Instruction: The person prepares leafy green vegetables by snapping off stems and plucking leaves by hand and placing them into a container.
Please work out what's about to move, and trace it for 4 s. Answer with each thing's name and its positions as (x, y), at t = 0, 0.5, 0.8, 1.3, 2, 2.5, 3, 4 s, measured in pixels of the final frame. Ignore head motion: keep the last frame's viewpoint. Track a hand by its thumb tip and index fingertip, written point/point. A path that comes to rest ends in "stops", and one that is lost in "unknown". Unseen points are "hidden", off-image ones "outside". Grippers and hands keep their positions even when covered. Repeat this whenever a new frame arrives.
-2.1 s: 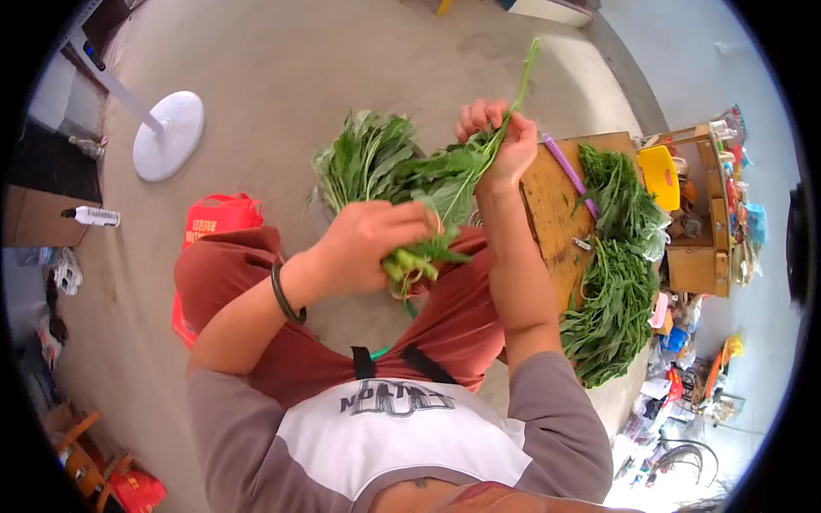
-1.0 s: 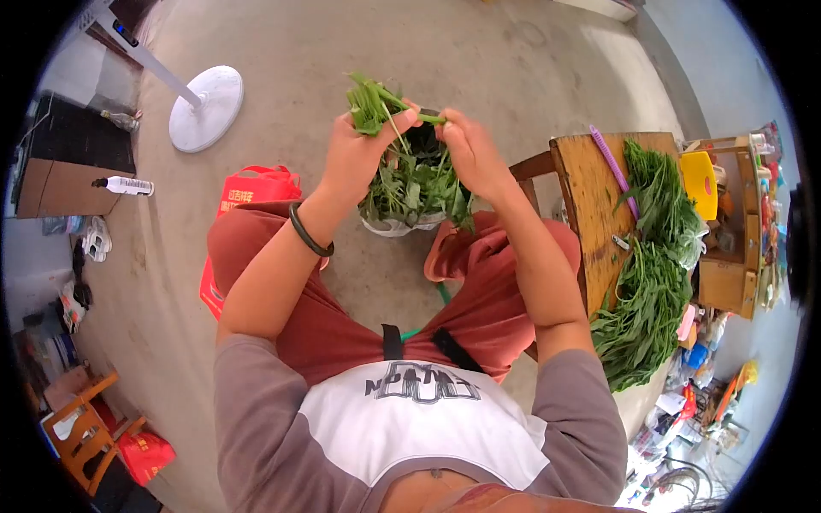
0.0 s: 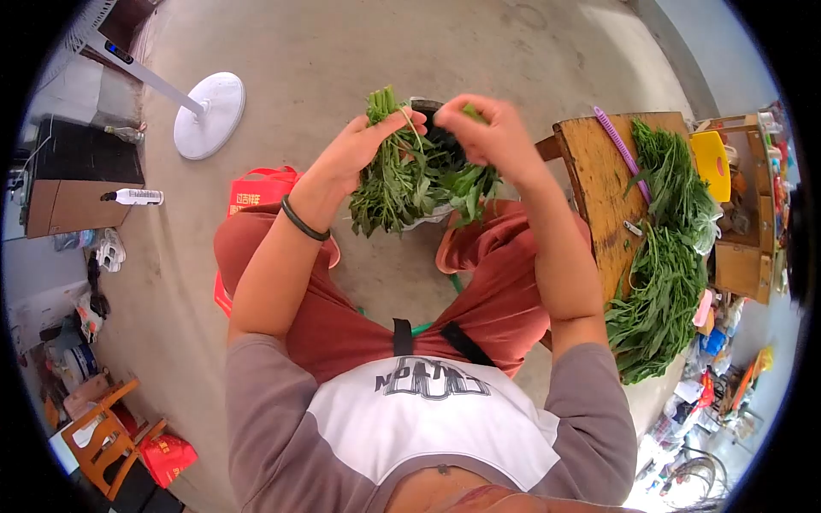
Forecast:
bunch of thick-stemmed leafy greens: (389, 167) (385, 164) (388, 165) (384, 150) (395, 171) (383, 159) (383, 162) (366, 158)
handful of plucked green leaves: (475, 173) (476, 156) (486, 157) (480, 149) (465, 180) (464, 174) (473, 165) (468, 178)
left hand: (408, 112)/(422, 120) (413, 131)/(422, 122) (410, 125)/(418, 120) (371, 81)/(386, 97) (430, 139)/(424, 138) (422, 124)/(414, 133) (422, 128)/(414, 136) (393, 128)/(401, 130)
right hand: (445, 117)/(446, 128) (474, 87)/(463, 94) (456, 102)/(458, 98) (494, 76)/(479, 84) (435, 116)/(424, 129) (433, 133)/(434, 131) (450, 110)/(451, 107) (427, 153)/(425, 148)

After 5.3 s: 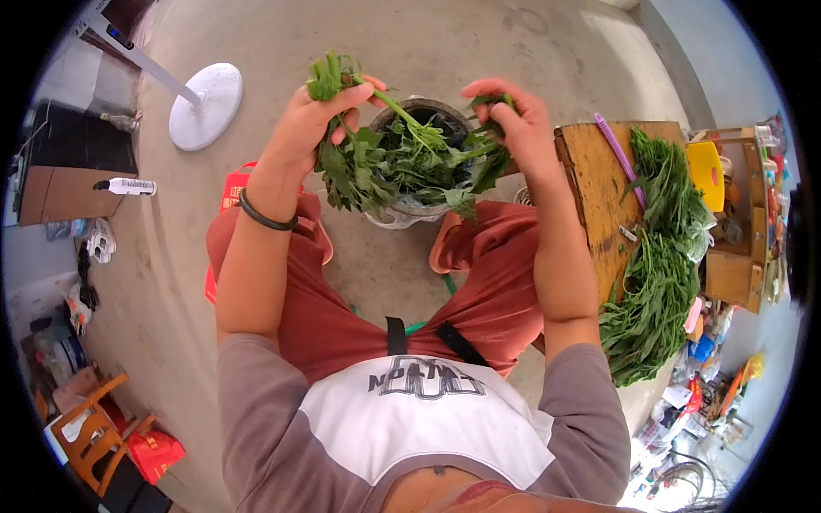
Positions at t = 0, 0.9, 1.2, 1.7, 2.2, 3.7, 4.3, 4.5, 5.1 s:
bunch of thick-stemmed leafy greens: (349, 144) (379, 141) (380, 148) (363, 149) (372, 155) stops
handful of plucked green leaves: (485, 151) (454, 172) (452, 179) (483, 151) (463, 174) (472, 169) stops
left hand: (369, 87)/(379, 88) (413, 106)/(410, 106) (412, 113)/(409, 112) (386, 94)/(392, 97) (398, 100)/(404, 101) (416, 115)/(411, 113) (422, 111)/(419, 114) (420, 110)/(417, 113) (416, 100)/(413, 106)
right hand: (488, 110)/(471, 101) (432, 130)/(433, 117) (431, 140)/(431, 130) (495, 88)/(477, 95) (424, 139)/(424, 137) (472, 92)/(456, 99) (475, 92)/(454, 106) (476, 90)/(454, 102) (471, 90)/(446, 96)

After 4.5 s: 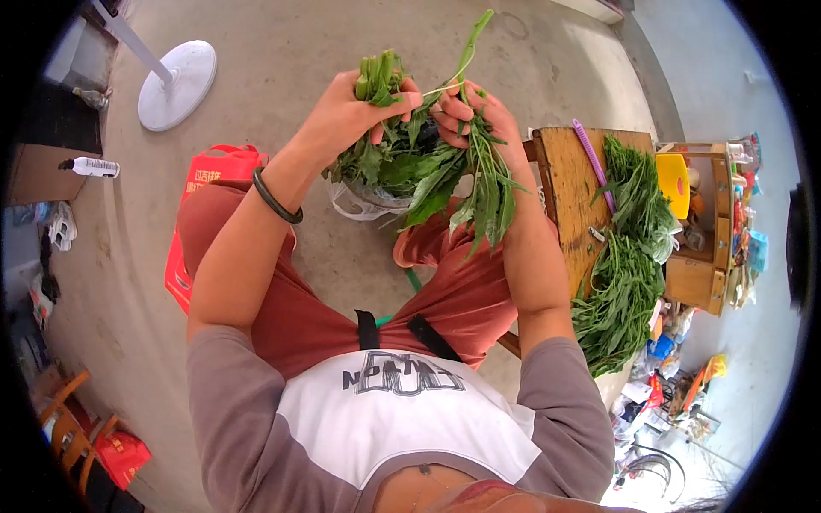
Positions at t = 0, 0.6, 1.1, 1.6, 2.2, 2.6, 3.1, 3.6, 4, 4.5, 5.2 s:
bunch of thick-stemmed leafy greens: (369, 133) (367, 134) (367, 130) (367, 134) (389, 157) (385, 151) (375, 158) (390, 147) (379, 142) (369, 156) (364, 147)
handful of plucked green leaves: (462, 164) (462, 166) (432, 171) (502, 158) (464, 183) (459, 176) (512, 163) (480, 184) (470, 174) (471, 179) (452, 181)
left hand: (419, 97)/(413, 100) (417, 87)/(410, 93) (407, 83)/(398, 95) (401, 76)/(397, 82) (434, 96)/(437, 118) (423, 102)/(429, 101) (416, 103)/(422, 108) (429, 104)/(430, 104) (426, 105)/(417, 111) (411, 128)/(404, 128) (406, 119)/(392, 123)
right hand: (475, 84)/(451, 94) (469, 83)/(443, 87) (419, 119)/(412, 127) (525, 80)/(516, 93) (416, 117)/(412, 113) (437, 99)/(433, 110) (502, 91)/(490, 95) (441, 118)/(426, 130) (436, 119)/(435, 115) (435, 125)/(435, 118) (415, 130)/(410, 125)

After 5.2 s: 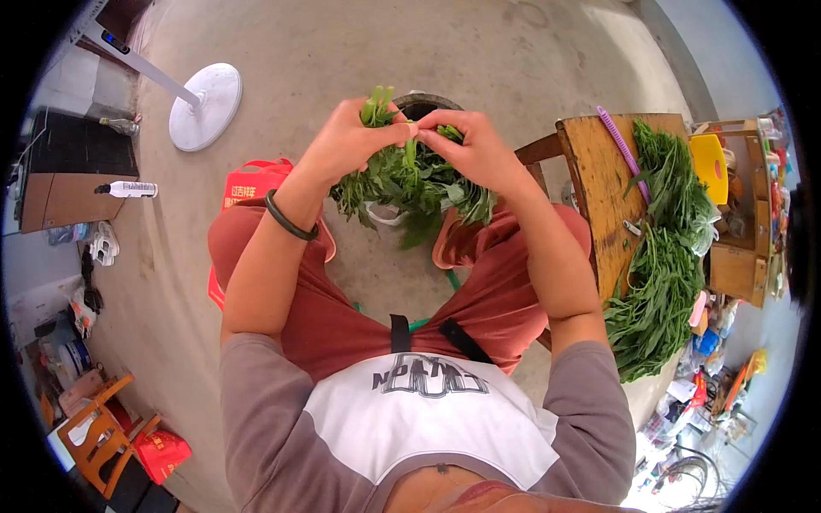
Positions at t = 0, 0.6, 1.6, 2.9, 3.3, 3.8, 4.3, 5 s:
bunch of thick-stemmed leafy greens: (375, 160) (370, 155) (370, 156) (368, 157) (379, 156) (369, 161) (371, 162) (359, 155)
handful of plucked green leaves: (467, 186) (489, 162) (474, 183) (481, 184) (471, 182) (474, 169) (464, 183) (472, 198)
left hand: (412, 128)/(401, 133) (408, 108)/(400, 116) (412, 113)/(401, 120) (410, 108)/(405, 113) (416, 117)/(404, 120) (415, 121)/(403, 126) (412, 122)/(401, 129) (391, 113)/(398, 115)
right hand: (423, 137)/(420, 133) (488, 86)/(485, 89) (427, 137)/(427, 139) (441, 141)/(437, 153) (429, 134)/(423, 133) (442, 116)/(449, 111) (421, 138)/(422, 134) (418, 161)/(414, 165)

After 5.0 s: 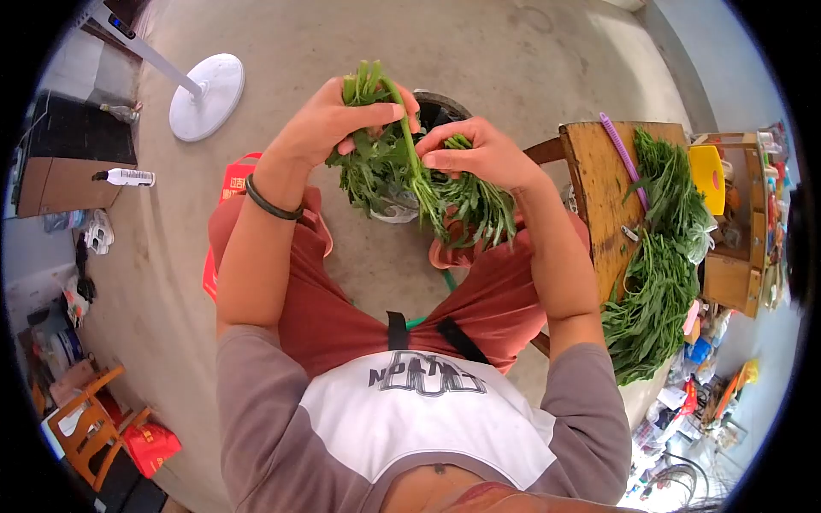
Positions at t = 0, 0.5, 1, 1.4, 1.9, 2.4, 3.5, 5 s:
bunch of thick-stemmed leafy greens: (368, 147) (371, 149) (363, 144) (362, 146) (372, 151) (357, 143) (378, 173) (387, 144)
handful of plucked green leaves: (477, 196) (480, 195) (474, 189) (479, 189) (483, 181) (500, 169) (523, 142) (504, 132)
left hand: (404, 108)/(409, 110) (415, 100)/(410, 106) (404, 98)/(399, 102) (404, 98)/(399, 104) (413, 96)/(407, 100) (388, 85)/(389, 91) (429, 145)/(428, 142) (416, 115)/(407, 110)
right hand: (427, 157)/(421, 161) (427, 152)/(428, 156) (430, 142)/(429, 146) (444, 128)/(437, 139) (447, 145)/(453, 148) (458, 120)/(463, 114) (575, 81)/(560, 83) (546, 83)/(533, 69)

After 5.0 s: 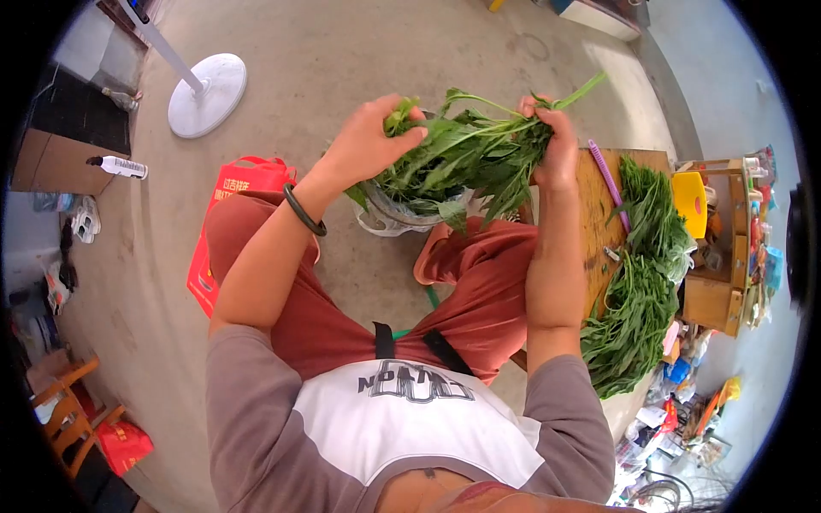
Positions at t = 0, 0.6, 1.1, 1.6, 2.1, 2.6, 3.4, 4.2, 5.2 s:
bunch of thick-stemmed leafy greens: (393, 156) (371, 167) (342, 138) (347, 134) (398, 160) (410, 189) (402, 158) (412, 190) (411, 184)
handful of plucked green leaves: (500, 154) (501, 160) (500, 174) (539, 196) (535, 178) (532, 179) (523, 161) (504, 155) (515, 147)
left hand: (422, 132)/(414, 127) (422, 134)/(410, 133) (388, 99)/(374, 101) (384, 104)/(367, 96) (431, 131)/(417, 122) (468, 173)/(465, 158) (444, 145)/(442, 128) (448, 150)/(453, 151) (437, 141)/(438, 147)
right hand: (543, 111)/(531, 97) (521, 104)/(509, 105) (493, 141)/(489, 129) (581, 144)/(558, 133) (594, 125)/(579, 125) (594, 124)/(581, 125) (565, 101)/(556, 99) (549, 92)/(544, 107) (563, 94)/(556, 110)

